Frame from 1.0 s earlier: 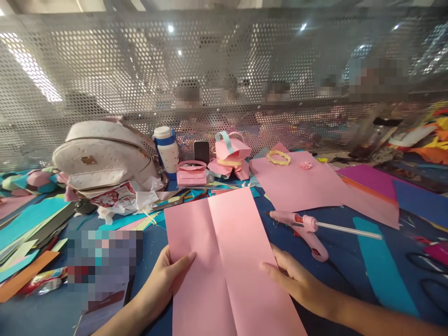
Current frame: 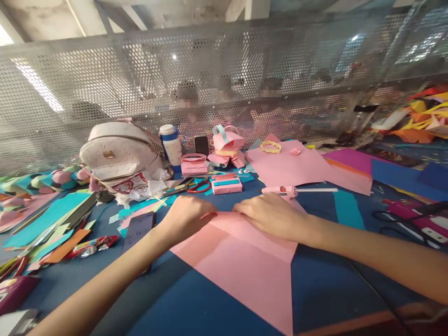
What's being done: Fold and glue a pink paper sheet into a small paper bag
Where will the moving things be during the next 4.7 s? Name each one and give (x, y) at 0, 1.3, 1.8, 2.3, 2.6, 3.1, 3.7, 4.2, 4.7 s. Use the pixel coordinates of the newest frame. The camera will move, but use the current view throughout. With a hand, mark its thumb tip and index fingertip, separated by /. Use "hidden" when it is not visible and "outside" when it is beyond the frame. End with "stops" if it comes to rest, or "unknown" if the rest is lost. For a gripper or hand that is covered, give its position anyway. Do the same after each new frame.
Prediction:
pink paper sheet: (242, 257) (233, 246) (233, 244) (232, 250) (230, 249) (227, 251) (227, 251) (227, 249) (225, 246)
right hand: (247, 211)/(244, 216) (240, 241)/(225, 216) (241, 244)/(226, 216) (240, 243)/(225, 216) (227, 231)/(210, 219) (184, 240)/(176, 235) (209, 232)/(194, 222) (218, 229)/(214, 231) (218, 229)/(214, 232)

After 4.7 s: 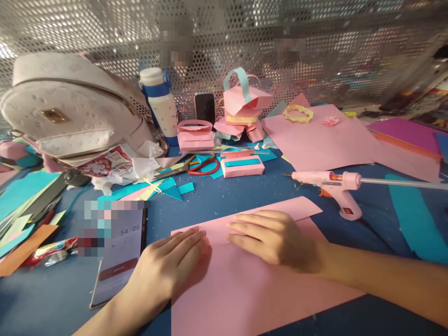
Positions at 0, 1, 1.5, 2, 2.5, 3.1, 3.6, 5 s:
left hand: (198, 249)/(209, 243) (185, 243)/(200, 229) (191, 245)/(204, 228) (193, 244)/(204, 228) (186, 251)/(205, 230) (169, 252)/(206, 226) (180, 251)/(201, 233) (174, 248)/(187, 240)
right hand: (239, 235)/(232, 238) (241, 220)/(219, 214) (246, 224)/(222, 211) (247, 232)/(217, 225) (250, 237)/(219, 228) (246, 245)/(218, 229) (241, 254)/(213, 239) (237, 259)/(210, 241)

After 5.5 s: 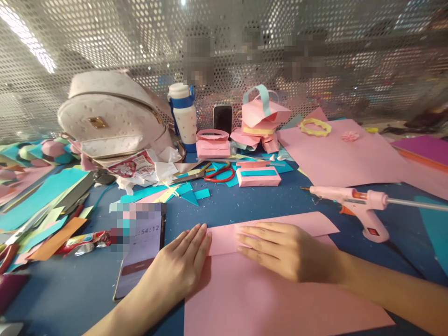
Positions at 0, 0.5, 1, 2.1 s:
pink paper sheet: (270, 279) (269, 280) (275, 283) (279, 290)
left hand: (199, 251)/(213, 235) (202, 252)/(212, 233) (195, 247)/(208, 238) (205, 263)/(220, 243)
right hand: (259, 253)/(241, 250) (258, 252)/(240, 250) (261, 234)/(243, 231) (252, 261)/(227, 250)

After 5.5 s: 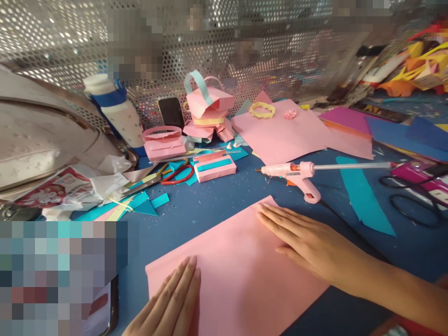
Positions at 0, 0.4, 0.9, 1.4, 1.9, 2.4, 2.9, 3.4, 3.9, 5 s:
pink paper sheet: (234, 278) (238, 280) (239, 276) (235, 277) (237, 281) (234, 290) (234, 285) (234, 283) (232, 280) (235, 301)
left hand: (179, 312)/(201, 272) (242, 314)/(244, 260) outside/(248, 259) outside/(246, 269) outside/(245, 267) outside/(245, 265) outside/(245, 273) outside/(247, 266) unknown
right hand: (277, 242)/(259, 216) (276, 245)/(260, 216) (261, 261)/(233, 235) (202, 263)/(182, 246) (159, 290)/(142, 262) (162, 296)/(141, 286) (178, 289)/(155, 257) (237, 269)/(213, 235) (270, 242)/(257, 208) (261, 237)/(261, 232)

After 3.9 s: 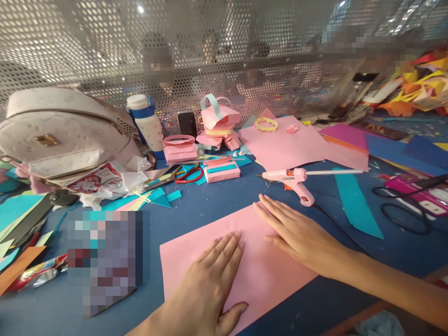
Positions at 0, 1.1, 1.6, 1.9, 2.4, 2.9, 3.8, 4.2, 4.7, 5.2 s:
pink paper sheet: (232, 263) (235, 278) (237, 277) (241, 280) (240, 276) (243, 275) (226, 269) (215, 236) (218, 245) (234, 275)
right hand: (266, 235)/(256, 204) (258, 229)/(259, 224) (271, 219)/(272, 232) (285, 239)/(259, 237) (266, 278)/(236, 246) (290, 243)/(269, 228) (262, 232)/(281, 239) (286, 211)/(279, 216) (286, 210)/(285, 207) (282, 220)/(279, 213)

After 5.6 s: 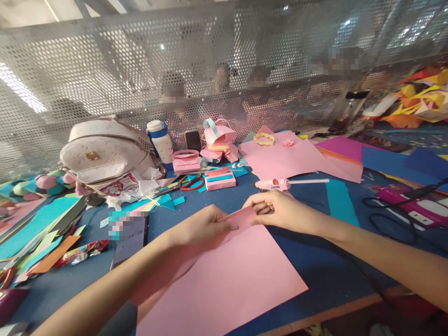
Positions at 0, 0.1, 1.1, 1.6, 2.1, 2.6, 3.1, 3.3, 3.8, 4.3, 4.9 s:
pink paper sheet: (216, 266) (217, 271) (222, 291) (231, 275) (228, 265) (218, 244) (217, 242) (216, 234) stops
left hand: (242, 225)/(219, 235) (243, 225)/(220, 235) (234, 238)/(212, 254) (182, 266)/(179, 276) (163, 241)/(161, 260) (191, 268)/(204, 236) (195, 285)/(220, 249) (194, 264)/(208, 261) (204, 255)/(218, 235) (212, 267)/(224, 246) (208, 263)/(225, 246)
right hand: (248, 222)/(249, 218) (243, 224)/(245, 220) (242, 206)/(243, 206) (265, 204)/(270, 213) (287, 199)/(276, 198) (277, 260)/(251, 242) (266, 258)/(242, 239) (254, 251)/(248, 245) (246, 223)/(252, 233) (244, 220)/(249, 226) (244, 221)/(249, 227)

